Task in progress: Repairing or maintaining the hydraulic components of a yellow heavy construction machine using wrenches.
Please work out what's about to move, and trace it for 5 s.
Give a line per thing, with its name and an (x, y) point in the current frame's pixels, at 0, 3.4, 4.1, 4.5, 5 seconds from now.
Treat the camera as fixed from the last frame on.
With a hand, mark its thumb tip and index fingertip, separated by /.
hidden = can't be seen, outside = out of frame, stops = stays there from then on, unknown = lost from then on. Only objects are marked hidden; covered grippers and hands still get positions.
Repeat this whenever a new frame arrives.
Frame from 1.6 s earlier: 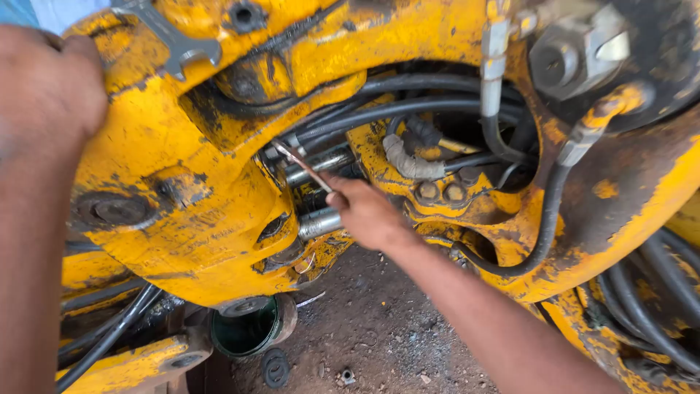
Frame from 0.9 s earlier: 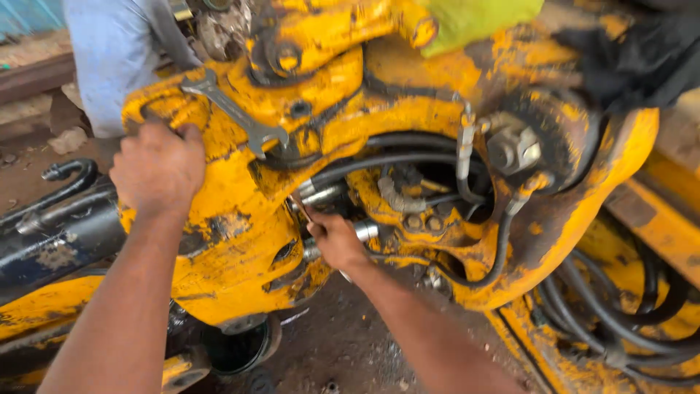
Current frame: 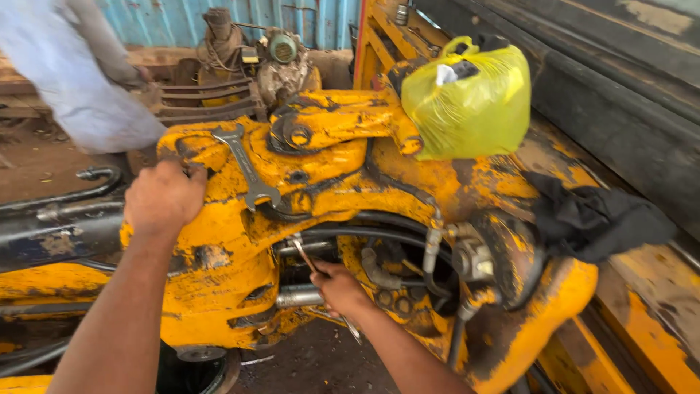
large rusty double open-end wrench: (327, 287) (350, 260) (352, 254) (350, 235) (341, 226)
steel hydraulic hose nut: hidden (318, 261) (314, 252) (313, 250) (311, 239)
left hand: (200, 170)/(177, 174) (300, 211)/(280, 204) (337, 285)/(327, 267) stops
right hand: (313, 277)/(310, 263) (353, 265)/(343, 248) (353, 262)/(347, 248) (344, 244)/(357, 231) (333, 235)/(335, 233)

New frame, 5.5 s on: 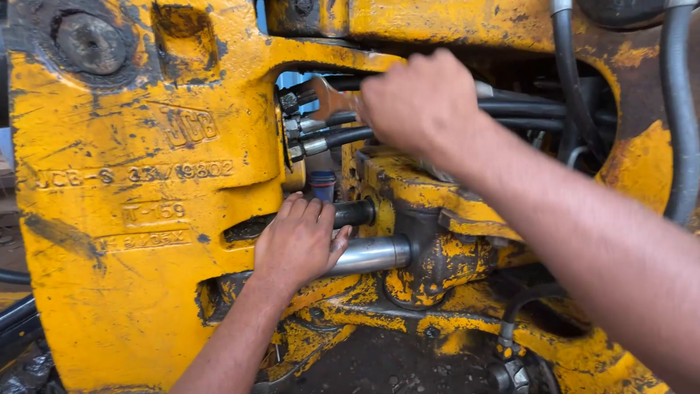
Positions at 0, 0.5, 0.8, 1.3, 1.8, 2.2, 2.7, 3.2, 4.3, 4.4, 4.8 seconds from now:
large rusty double open-end wrench: (392, 101) (343, 46) (367, 124) (349, 53) (338, 66) (352, 128) (344, 59) (362, 106) (381, 86) (375, 68) (353, 35)
steel hydraulic hose nut: (289, 104) (285, 99) (283, 96) (280, 100) (280, 97) (279, 96) (280, 92) (281, 89) (276, 96) stops
left hand: (345, 231)/(323, 216) (342, 229)/(322, 213) (337, 225)/(319, 195) (271, 127)/(267, 87) (271, 116)/(262, 79) (266, 102)/(258, 62) (263, 99)/(255, 61) (245, 91)/(245, 64) (268, 80)/(232, 10) (263, 79)/(230, 27) (261, 79)/(224, 34)
right hand: (370, 112)/(392, 111) (317, 56)/(317, 53) (357, 127)/(360, 121) (327, 79)/(328, 63) (303, 85)/(308, 75) (338, 128)/(342, 121) (302, 83)/(314, 64) (342, 101)/(346, 100) (404, 86)/(368, 59) (389, 68)/(362, 46) (369, 31)/(353, 29)

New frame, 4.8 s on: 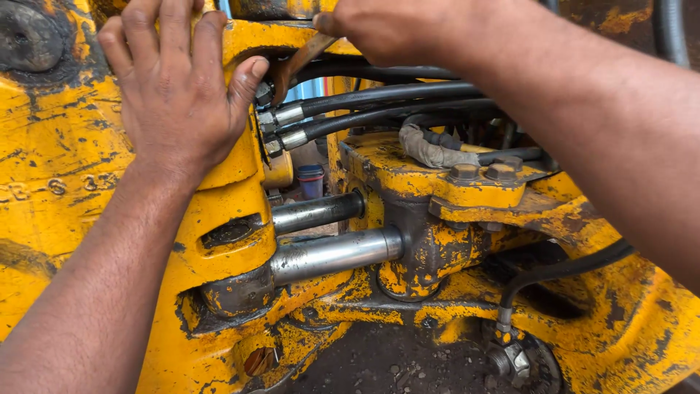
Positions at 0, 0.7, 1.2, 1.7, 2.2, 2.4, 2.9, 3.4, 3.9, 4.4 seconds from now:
large rusty double open-end wrench: (341, 26) (351, 48) (350, 38) (367, 76) (340, 112) (339, 92) (344, 91) (386, 108) (341, 59) (338, 128)
left hand: (249, 78)/(206, 33) (250, 81)/(210, 29) (252, 83)/(217, 29) (263, 72)/(214, 23) (232, 83)/(211, 31) (232, 85)/(215, 33) (238, 93)/(218, 34) (229, 91)/(218, 36) (238, 66)/(182, 18) (236, 65)/(184, 20)
right hand: (358, 21)/(341, 20) (346, 61)/(334, 49) (345, 55)/(345, 27) (356, 93)/(376, 75) (357, 121)/(350, 100) (348, 114)/(348, 101) (324, 115)/(340, 106) (360, 109)/(376, 107) (297, 89)/(324, 68) (327, 132)/(326, 118)

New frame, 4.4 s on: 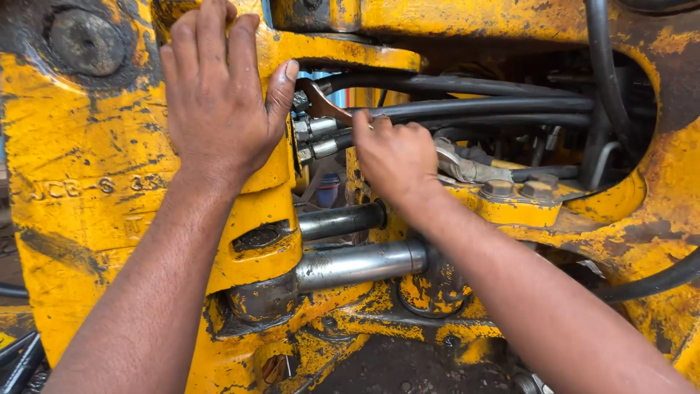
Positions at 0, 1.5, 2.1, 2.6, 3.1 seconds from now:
large rusty double open-end wrench: (377, 132) (374, 118) (406, 117) (364, 59) (370, 144)
steel hydraulic hose nut: (300, 101) (292, 96) (299, 97) (297, 91) (306, 87)
left hand: (292, 67)/(246, 21) (281, 75)/(242, 34) (280, 78)/(246, 40) (281, 73)/(249, 43) (280, 74)/(257, 46)
right hand: (366, 136)/(365, 122) (340, 112)/(353, 106) (358, 111)/(381, 105) (319, 73)/(328, 69) (345, 122)/(359, 138)

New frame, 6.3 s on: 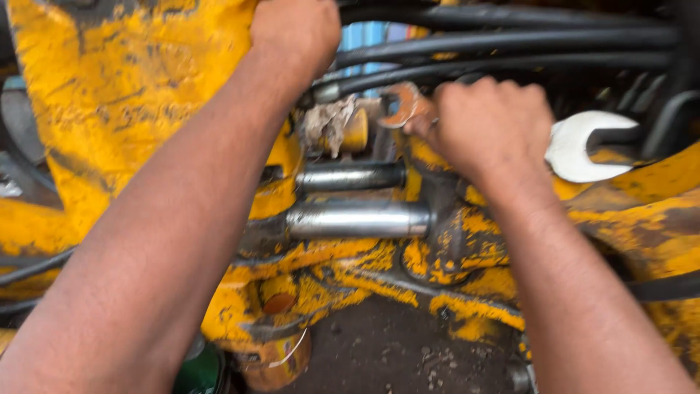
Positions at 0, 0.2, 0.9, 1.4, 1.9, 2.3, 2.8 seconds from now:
large rusty double open-end wrench: (498, 127) (491, 125) (490, 123) (491, 127) (490, 129) (403, 127) (385, 129)
left hand: (329, 20)/(328, 19) (326, 33)/(318, 43) (294, 58)/(301, 41) (307, 59)/(310, 53) (287, 125)/(287, 83) (299, 155)/(292, 67) (296, 145)/(288, 83)
right hand: (410, 130)/(456, 120) (405, 127)/(452, 120) (401, 130)/(446, 120) (400, 130)/(442, 115) (412, 140)/(445, 112) (327, 136)/(359, 114) (340, 138)/(356, 118)

